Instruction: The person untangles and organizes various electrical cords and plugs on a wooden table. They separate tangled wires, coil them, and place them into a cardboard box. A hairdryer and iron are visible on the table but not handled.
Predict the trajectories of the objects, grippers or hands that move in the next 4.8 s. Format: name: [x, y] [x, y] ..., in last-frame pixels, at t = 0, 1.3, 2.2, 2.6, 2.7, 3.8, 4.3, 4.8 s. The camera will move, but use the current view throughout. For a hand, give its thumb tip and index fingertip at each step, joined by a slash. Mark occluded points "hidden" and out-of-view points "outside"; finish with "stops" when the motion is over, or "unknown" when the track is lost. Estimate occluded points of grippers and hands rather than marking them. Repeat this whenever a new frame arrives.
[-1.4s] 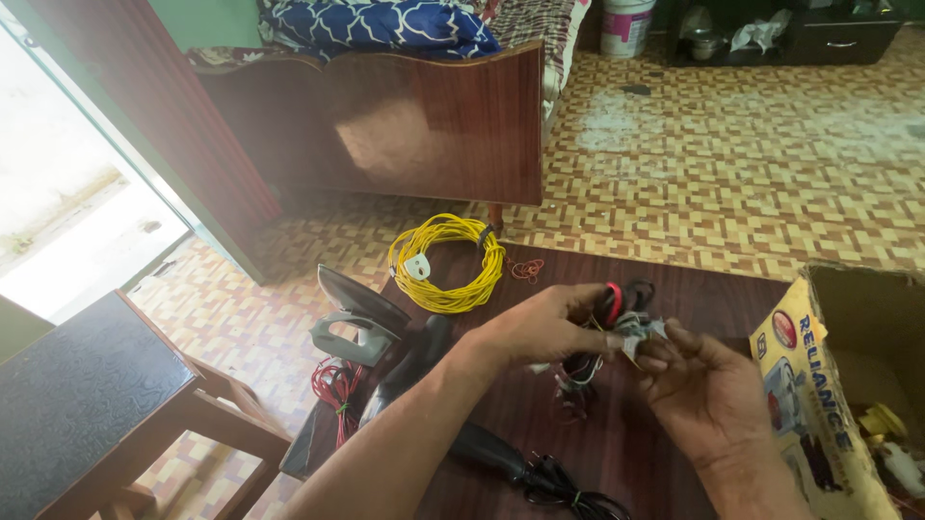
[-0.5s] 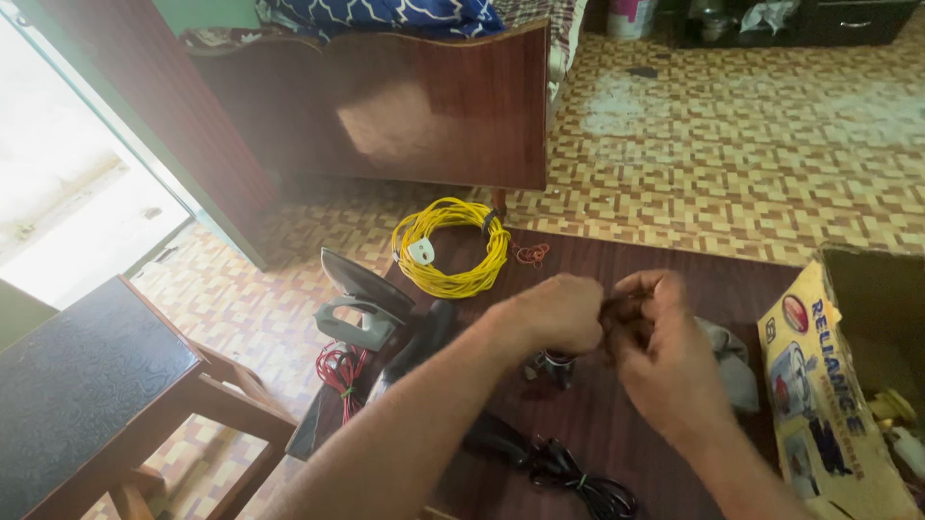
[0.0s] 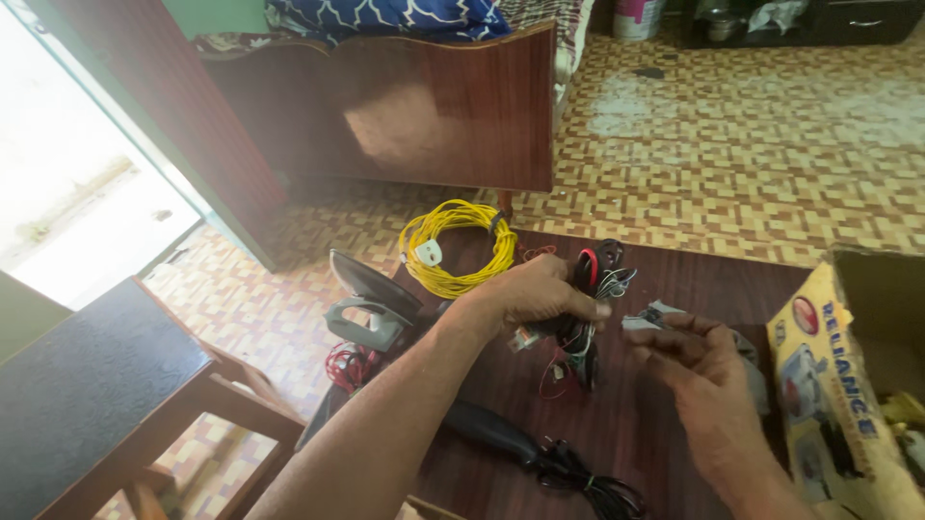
bundle of black, red and white cords with plugs: [588, 306] [535, 291] [509, 333] [505, 336] [505, 336] [528, 332] stops
grey cloth rag: [701, 347] [699, 352] [699, 352] [699, 352] [699, 352] [647, 323] [628, 306] [654, 297]
left hand: [607, 317]/[599, 314] [554, 274]/[520, 248] [510, 309]/[513, 302] [504, 307]/[507, 304] [505, 305]/[509, 303] [555, 257]/[551, 250] [557, 260]/[557, 260] [583, 276]/[590, 269]
right hand: [648, 352]/[670, 319] [537, 362]/[539, 351] [506, 387]/[514, 373] [511, 394]/[517, 369] [521, 388]/[527, 365] [647, 344]/[640, 330] [603, 339]/[595, 314] [651, 321]/[639, 305]

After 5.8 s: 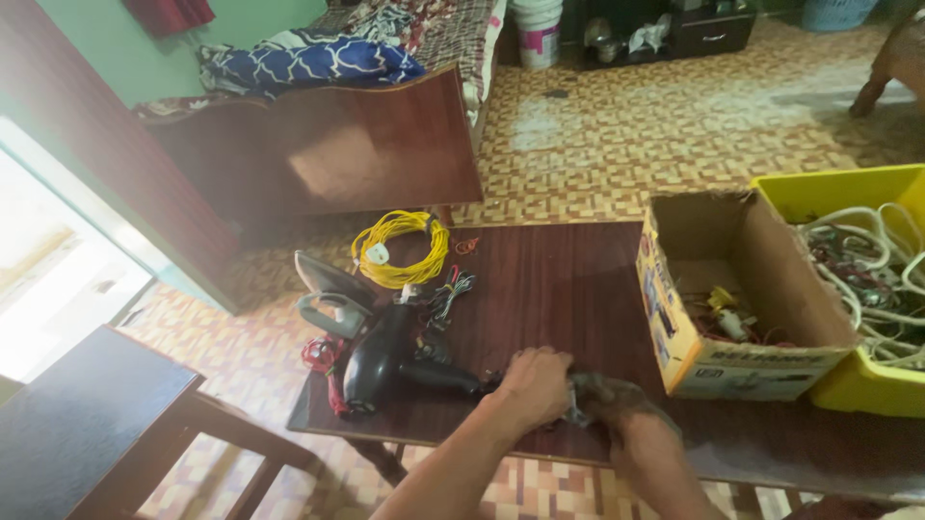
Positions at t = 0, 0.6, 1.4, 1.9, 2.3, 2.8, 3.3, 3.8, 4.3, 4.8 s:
grey cloth rag: [600, 396] [574, 309] [572, 267] [562, 268] [699, 255] [752, 238] [735, 239] [720, 239] [706, 239] [725, 199]
small yellow connector with short wires: [721, 300] [721, 300] [721, 300] [721, 300] [721, 300] [721, 300] [714, 282] [707, 265] [700, 247] [695, 196]
left hand: [565, 386]/[564, 370] [574, 305]/[565, 287] [572, 286]/[560, 264] [571, 267]/[567, 259] [670, 269]/[659, 247] [676, 263]/[683, 245] [682, 260]/[694, 245] [681, 262]/[692, 245] [679, 261]/[687, 243] [677, 235]/[671, 213]
right hand: [613, 424]/[584, 403] [571, 338]/[572, 294] [599, 305]/[585, 270] [586, 289]/[558, 247] [700, 239]/[682, 226] [707, 242]/[727, 221] [717, 255]/[714, 256] [711, 268]/[713, 270] [720, 253]/[707, 237] [711, 206]/[698, 182]

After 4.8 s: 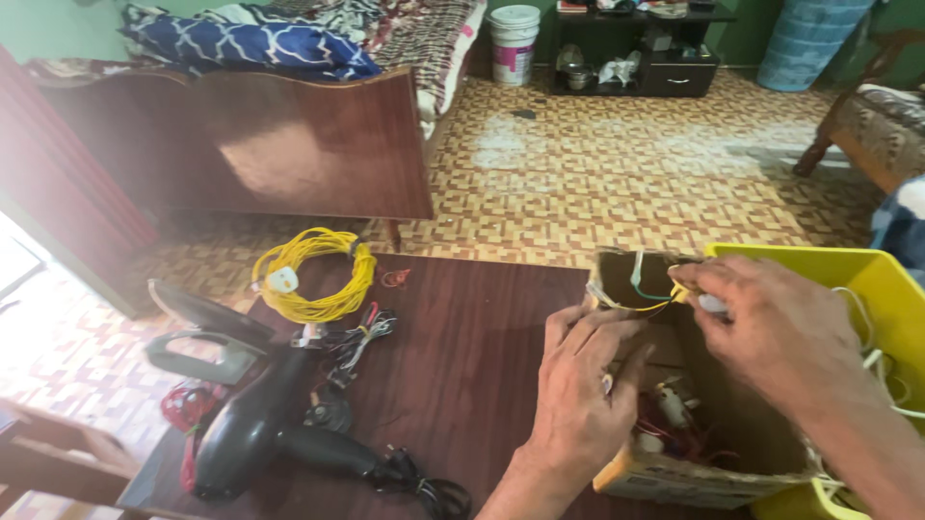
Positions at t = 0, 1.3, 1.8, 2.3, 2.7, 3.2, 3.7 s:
grey cloth rag: [713, 305] [433, 306] [458, 314] [448, 320] [455, 303] [417, 302] [427, 304]
small yellow connector with short wires: [676, 293] hidden hidden [419, 301] [418, 302] hidden hidden
left hand: [645, 350]/[641, 321] [455, 331]/[451, 316] [446, 340]/[440, 308] [452, 325]/[431, 286] [431, 316]/[432, 287] [409, 319]/[414, 285] [412, 316]/[417, 272]
right hand: [695, 309]/[683, 275] [454, 341]/[427, 301] [474, 341]/[468, 302] [446, 324]/[459, 276] [465, 284]/[467, 268] [418, 310]/[427, 292] [429, 309]/[437, 287]

